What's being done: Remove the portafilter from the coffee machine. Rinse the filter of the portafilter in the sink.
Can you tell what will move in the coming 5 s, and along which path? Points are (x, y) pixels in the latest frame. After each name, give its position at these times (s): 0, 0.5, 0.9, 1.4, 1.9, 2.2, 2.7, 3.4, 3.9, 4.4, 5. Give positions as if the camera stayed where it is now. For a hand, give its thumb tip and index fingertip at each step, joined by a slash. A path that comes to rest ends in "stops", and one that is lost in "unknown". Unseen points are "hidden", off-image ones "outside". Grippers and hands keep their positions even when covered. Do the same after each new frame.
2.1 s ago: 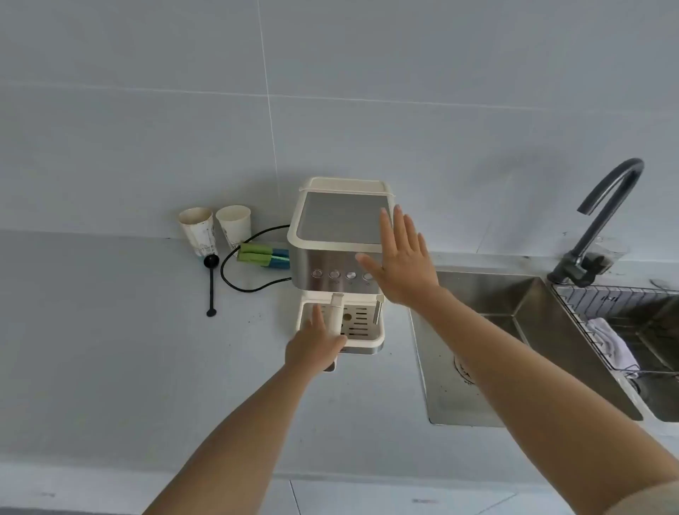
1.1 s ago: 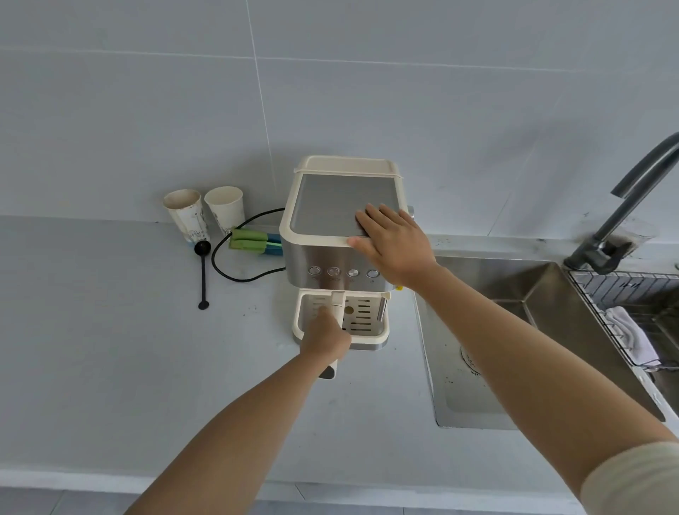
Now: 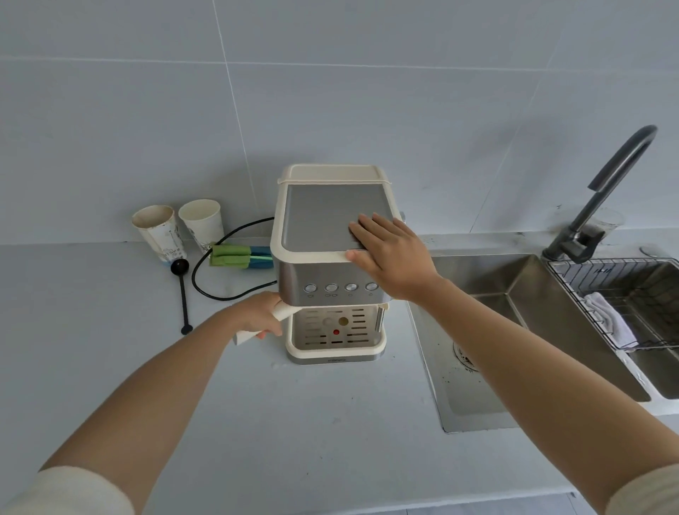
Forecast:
portafilter with cream handle: (282, 311) (273, 301) (279, 311) (302, 362) (339, 388) (385, 376) (478, 328) (507, 272) (506, 274) (512, 276) (515, 276)
left hand: (280, 331)/(286, 314) (274, 318)/(283, 295) (270, 326)/(283, 303) (278, 389)/(287, 368) (321, 419)/(318, 403) (366, 403)/(365, 388) (475, 356)/(467, 344) (506, 295)/(499, 286) (506, 295)/(498, 286) (510, 296)/(507, 286) (513, 296)/(509, 285)
right hand: (347, 241)/(356, 232) (346, 241)/(356, 233) (346, 242)/(354, 233) (344, 241)/(356, 238) (364, 240)/(374, 243) (438, 250)/(444, 225) (548, 284)/(546, 265) (582, 229)/(577, 245) (583, 234)/(571, 245) (588, 241)/(582, 247) (588, 243)/(585, 246)

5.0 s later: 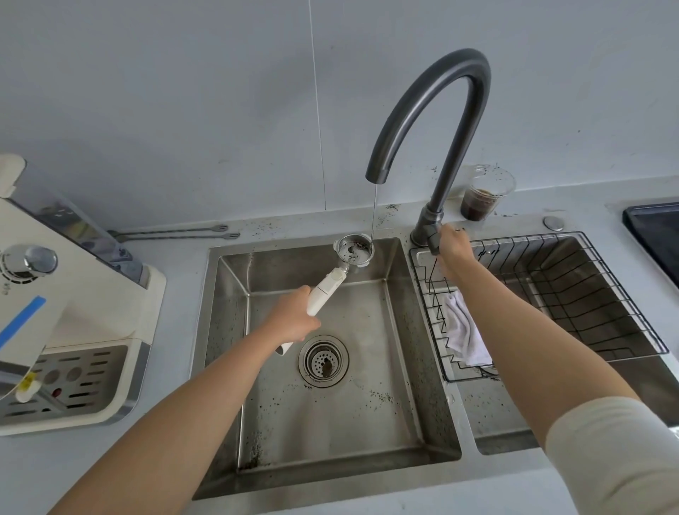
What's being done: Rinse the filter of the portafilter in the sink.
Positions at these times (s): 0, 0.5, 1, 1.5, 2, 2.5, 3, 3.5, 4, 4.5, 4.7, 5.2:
portafilter with cream handle: (324, 291) (326, 296) (333, 296) (330, 284) (335, 292) (323, 282) (343, 277) (337, 285) (311, 271) (313, 266) (325, 278) (340, 287)
left hand: (316, 320)/(312, 305) (321, 326)/(317, 304) (327, 326)/(324, 304) (320, 310)/(313, 297) (338, 318)/(336, 301) (324, 308)/(321, 298) (343, 302)/(335, 295) (338, 315)/(340, 297) (289, 287)/(290, 271) (291, 280)/(290, 266) (322, 309)/(313, 297) (335, 326)/(332, 313)
right hand: (443, 231)/(438, 235) (442, 223)/(461, 220) (375, 244)/(363, 252) (377, 234)/(364, 237) (374, 232)/(364, 240) (363, 223)/(353, 231) (387, 223)/(376, 228) (383, 232)/(371, 236) (375, 235)/(360, 241) (377, 234)/(363, 238) (380, 226)/(364, 230) (380, 228)/(370, 226)

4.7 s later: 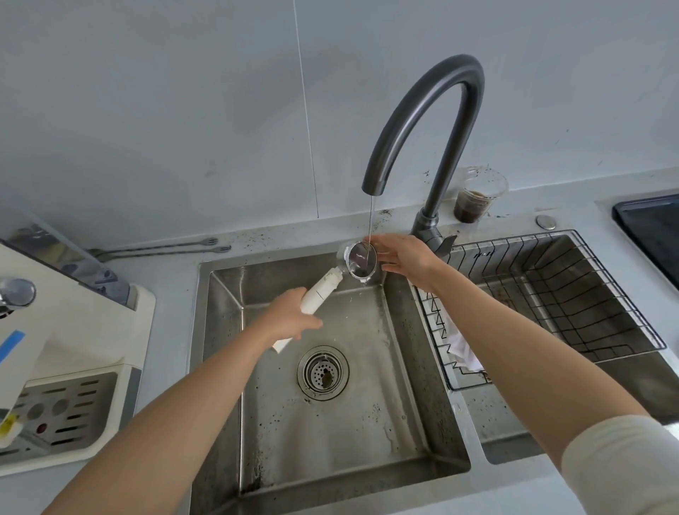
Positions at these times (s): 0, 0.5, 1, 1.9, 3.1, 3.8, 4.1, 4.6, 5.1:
portafilter with cream handle: (321, 291) (338, 299) (336, 296) (327, 289) (337, 309) (333, 301) (330, 301) (324, 294) (311, 275)
left hand: (320, 323)/(311, 310) (335, 341)/(331, 328) (336, 334)/(334, 322) (324, 324)/(325, 312) (333, 344)/(331, 335) (333, 336)/(332, 326) (331, 337)/(329, 326) (318, 327)/(323, 314) (287, 291)/(290, 275)
right hand: (376, 235)/(360, 239) (377, 237)/(366, 235) (368, 244)/(362, 246) (363, 261)/(360, 240) (354, 261)/(374, 266) (361, 259)/(363, 259) (347, 249)/(362, 260) (363, 249)/(363, 258) (356, 240)/(359, 258)

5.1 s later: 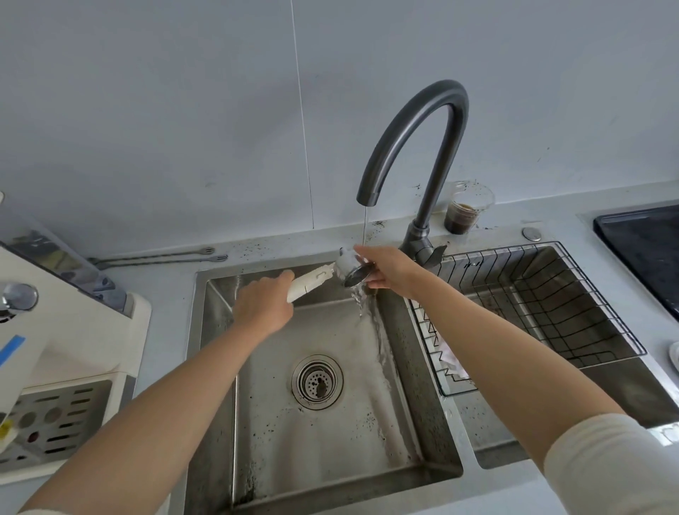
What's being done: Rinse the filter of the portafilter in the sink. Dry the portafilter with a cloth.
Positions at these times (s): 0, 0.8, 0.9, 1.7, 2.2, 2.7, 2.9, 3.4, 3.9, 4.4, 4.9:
portafilter with cream handle: (307, 282) (326, 295) (329, 298) (342, 295) (344, 302) (346, 301) (345, 300) (321, 299) (313, 300) (315, 301) (328, 308)
white cloth: (450, 358) (450, 358) (450, 358) (450, 358) (450, 358) (450, 358) (450, 358) (470, 345) (460, 337) (468, 334) (467, 323)
left hand: (283, 298)/(287, 283) (321, 329)/(317, 317) (327, 332)/(324, 321) (349, 331)/(341, 320) (349, 335)/(344, 322) (351, 336)/(344, 324) (350, 335)/(344, 325) (306, 327)/(306, 317) (279, 315)/(286, 301) (292, 316)/(292, 304) (310, 332)/(311, 323)
right hand: (351, 248)/(354, 266) (377, 241)/(366, 253) (381, 241)/(371, 254) (453, 228)/(436, 254) (457, 220)/(434, 250) (455, 216)/(428, 246) (445, 241)/(428, 255) (451, 321)/(465, 322) (446, 333)/(473, 324) (456, 324)/(467, 320) (436, 289)/(442, 268)

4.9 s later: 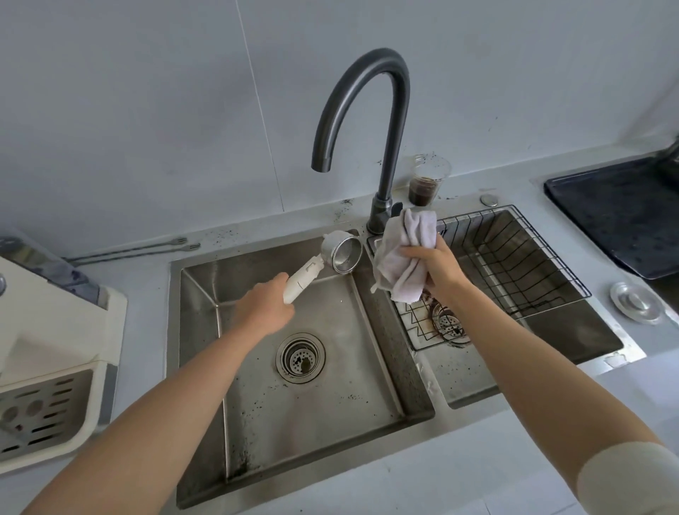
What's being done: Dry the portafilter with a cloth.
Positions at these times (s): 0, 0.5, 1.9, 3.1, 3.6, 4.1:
portafilter with cream handle: (300, 279) (310, 275) (295, 277) (306, 295) (309, 292) (309, 289)
white cloth: (404, 254) (366, 255) (355, 263) (327, 260) (364, 256) (354, 270)
left hand: (285, 303)/(284, 295) (328, 305)/(318, 296) (272, 301)/(276, 286) (302, 324)/(304, 308) (305, 326)/(304, 312) (306, 319)/(305, 308)
right hand: (397, 251)/(403, 232) (373, 244)/(367, 219) (343, 223)/(330, 242) (328, 284)/(319, 248) (364, 222)/(360, 224) (330, 246)/(339, 259)

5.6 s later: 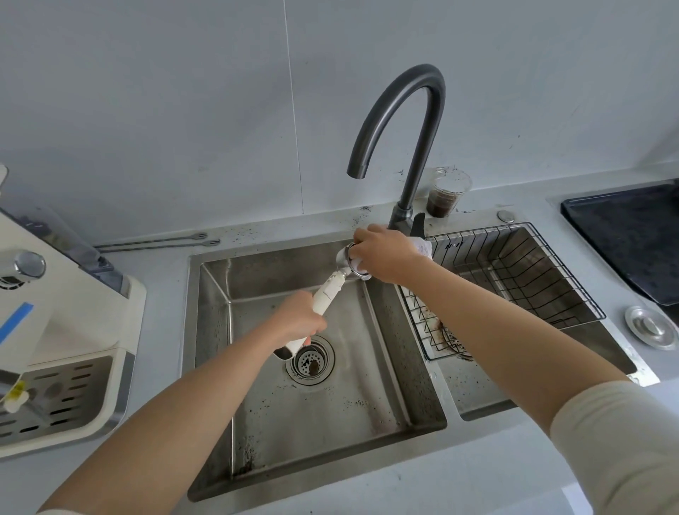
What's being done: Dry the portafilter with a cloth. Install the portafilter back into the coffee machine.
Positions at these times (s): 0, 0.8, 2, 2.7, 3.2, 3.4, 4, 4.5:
portafilter with cream handle: (326, 294) (325, 286) (301, 282) (317, 290) (334, 297) (340, 299) (305, 316) (170, 389)
white cloth: (416, 250) (388, 277) (409, 269) (439, 306) (438, 311) (445, 310) (443, 316) (443, 316)
left hand: (315, 328)/(317, 312) (313, 314)/(312, 304) (301, 319)/(300, 307) (324, 324)/(320, 314) (343, 326)/(338, 320) (354, 327)/(348, 323) (327, 314)/(329, 340) (206, 379)/(199, 414)
right hand: (359, 254)/(350, 249) (364, 247)/(376, 250) (389, 231)/(401, 244) (435, 277)/(437, 283) (442, 298)/(442, 296) (439, 286)/(448, 276) (313, 374)/(329, 379) (147, 490)/(154, 472)

